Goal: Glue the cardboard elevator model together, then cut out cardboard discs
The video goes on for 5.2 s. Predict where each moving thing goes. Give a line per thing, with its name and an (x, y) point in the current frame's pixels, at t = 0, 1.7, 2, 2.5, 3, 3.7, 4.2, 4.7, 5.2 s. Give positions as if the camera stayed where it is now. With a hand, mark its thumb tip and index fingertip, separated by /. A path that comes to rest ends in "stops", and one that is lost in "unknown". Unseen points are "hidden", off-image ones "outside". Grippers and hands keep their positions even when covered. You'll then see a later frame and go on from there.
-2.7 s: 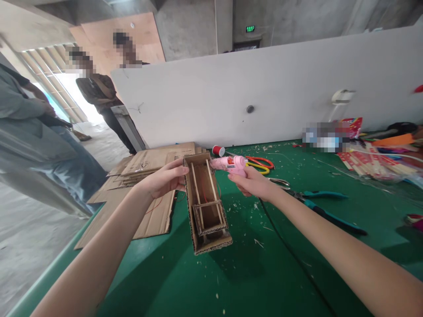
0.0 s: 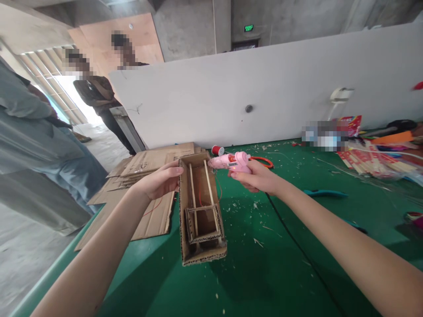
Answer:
cardboard elevator model: hidden (206, 205) (200, 202) (195, 204) (192, 204) (198, 204) (203, 204) stops
pink hot glue gun: (234, 163) (244, 158) (237, 166) (236, 167) (236, 167) (236, 168) (231, 169) (231, 170) (228, 170)
right hand: (230, 175)/(232, 178) (233, 170)/(232, 168) (232, 181)/(232, 181) (231, 180)/(237, 184) (231, 181)/(237, 184) (230, 182)/(233, 184) (229, 184)/(230, 186) (229, 184)/(240, 187) (230, 184)/(245, 185)

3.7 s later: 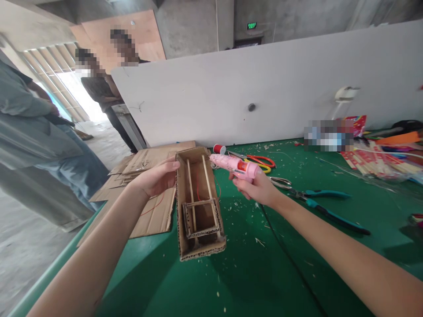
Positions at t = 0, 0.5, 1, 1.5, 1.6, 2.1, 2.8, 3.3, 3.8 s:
cardboard elevator model: (200, 203) (205, 203) (204, 204) (205, 204) (205, 204) (206, 205) (205, 206) (210, 207) (213, 208)
pink hot glue gun: (238, 166) (234, 168) (233, 169) (230, 169) (230, 169) (228, 169) (224, 169) (224, 162) (223, 161)
left hand: (183, 163)/(192, 160) (191, 168)/(191, 163) (197, 168)/(191, 162) (202, 167)/(193, 163) (201, 168)/(192, 163) (200, 169)/(192, 160) (188, 166)/(196, 157) (194, 164)/(198, 157) (195, 164)/(201, 159)
right hand: (232, 181)/(235, 183) (231, 183)/(232, 185) (231, 183)/(243, 186) (232, 182)/(247, 184) (233, 183)/(247, 184) (231, 183)/(245, 185) (226, 188)/(225, 188) (225, 181)/(237, 191) (220, 181)/(235, 193)

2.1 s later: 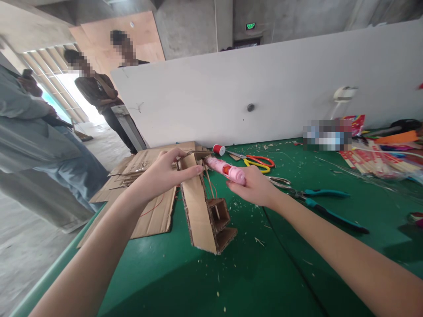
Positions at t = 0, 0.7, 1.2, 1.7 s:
pink hot glue gun: (227, 170) (223, 170) (222, 163) (221, 162)
left hand: (198, 170)/(191, 161) (187, 167)/(195, 158) (193, 164)/(196, 158) (194, 165)/(200, 160)
right hand: (230, 184)/(244, 185) (224, 189)/(223, 188) (224, 182)/(235, 191) (219, 181)/(233, 193)

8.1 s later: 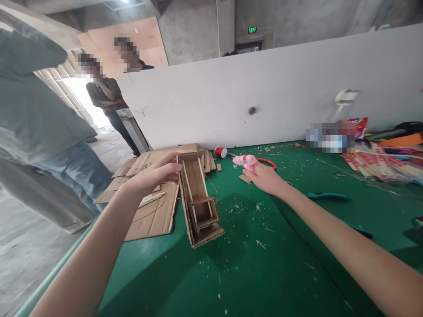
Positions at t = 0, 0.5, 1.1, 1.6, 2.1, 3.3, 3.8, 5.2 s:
cardboard elevator model: (198, 199) (204, 181) (205, 185) (206, 193) (205, 195) (220, 189) (222, 191) (202, 163)
thin red string: (151, 210) (151, 210) (151, 210) (151, 210) (151, 210) (218, 146) (212, 141) hidden
left hand: (183, 165)/(188, 158) (190, 184)/(196, 153) (188, 155)/(197, 157) (191, 162)/(200, 160) (193, 161)/(196, 165) (225, 179)/(218, 152) (225, 182)/(219, 154) (204, 146)/(199, 125)
right hand: (245, 170)/(247, 168) (244, 171)/(252, 171) (243, 171)/(256, 181) (228, 170)/(220, 155) (225, 171)/(218, 167) (226, 140)/(218, 143) (223, 161)/(211, 133) unknown

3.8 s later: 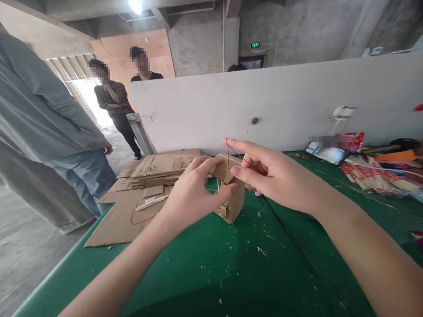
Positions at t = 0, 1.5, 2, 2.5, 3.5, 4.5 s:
cardboard elevator model: (230, 195) (210, 169) (215, 170) (216, 159) (209, 169) (206, 185)
thin red string: (227, 150) hidden hidden (252, 224) (247, 226) (251, 221)
left hand: (233, 187)/(227, 161) (213, 152)/(209, 133) (225, 151)/(216, 139) (222, 150)/(214, 132) (217, 155)/(207, 141) (227, 173)/(226, 175)

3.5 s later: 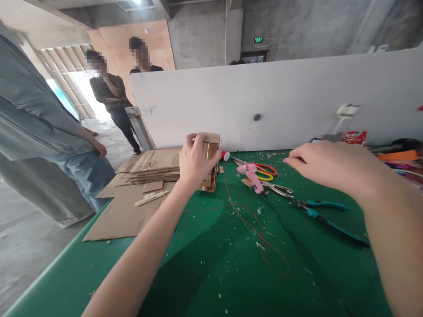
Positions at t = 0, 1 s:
cardboard elevator model: (210, 166) (207, 182)
left hand: (218, 151)/(208, 137) (229, 170)/(227, 172)

